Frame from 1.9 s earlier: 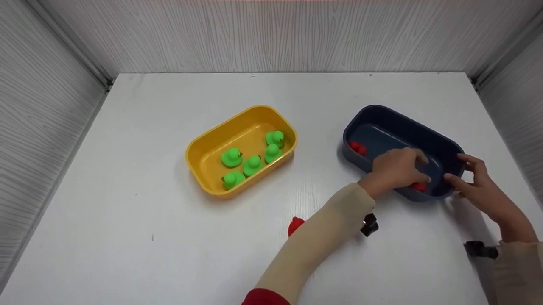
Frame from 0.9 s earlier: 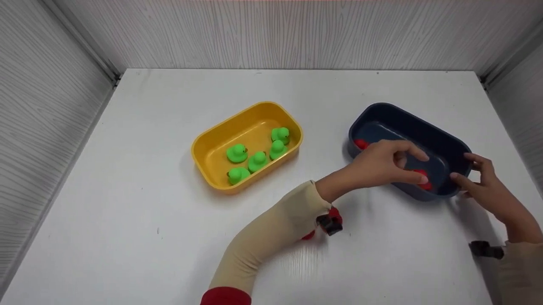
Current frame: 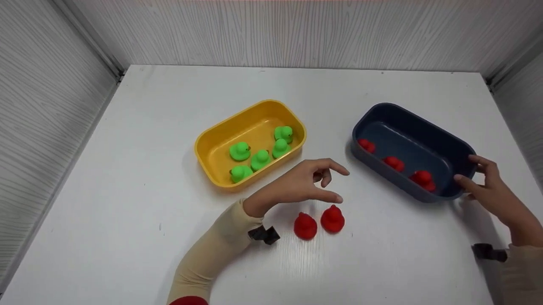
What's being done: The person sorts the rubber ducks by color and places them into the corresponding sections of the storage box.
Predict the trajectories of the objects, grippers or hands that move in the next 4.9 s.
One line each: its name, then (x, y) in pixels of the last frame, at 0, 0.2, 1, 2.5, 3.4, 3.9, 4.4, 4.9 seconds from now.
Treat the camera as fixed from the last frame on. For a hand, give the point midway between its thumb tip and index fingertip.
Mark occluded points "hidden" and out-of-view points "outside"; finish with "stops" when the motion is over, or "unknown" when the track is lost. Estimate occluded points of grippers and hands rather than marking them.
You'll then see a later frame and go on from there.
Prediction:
red rubber duck: (305, 226) (305, 226) (306, 226) (323, 202) (360, 148) (370, 126) (381, 116) (377, 124)
left hand: (341, 183) (327, 191) (302, 213) (315, 196) (349, 143) (362, 120) (373, 111) (372, 118)

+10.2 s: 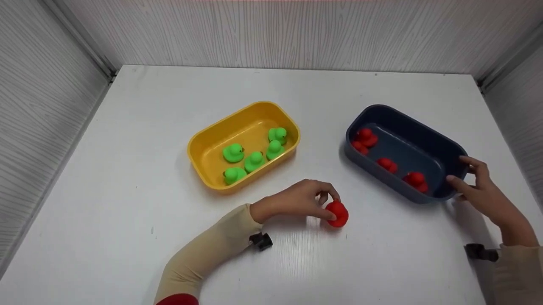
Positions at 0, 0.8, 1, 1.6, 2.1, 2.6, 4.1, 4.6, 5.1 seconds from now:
red rubber duck: (336, 213) (358, 192) (365, 181) (391, 156) (399, 134) (400, 134) (391, 147) (388, 147) (385, 149)
left hand: (332, 207) (354, 185) (360, 174) (386, 147) (395, 128) (397, 126) (385, 141) (390, 138) (398, 133)

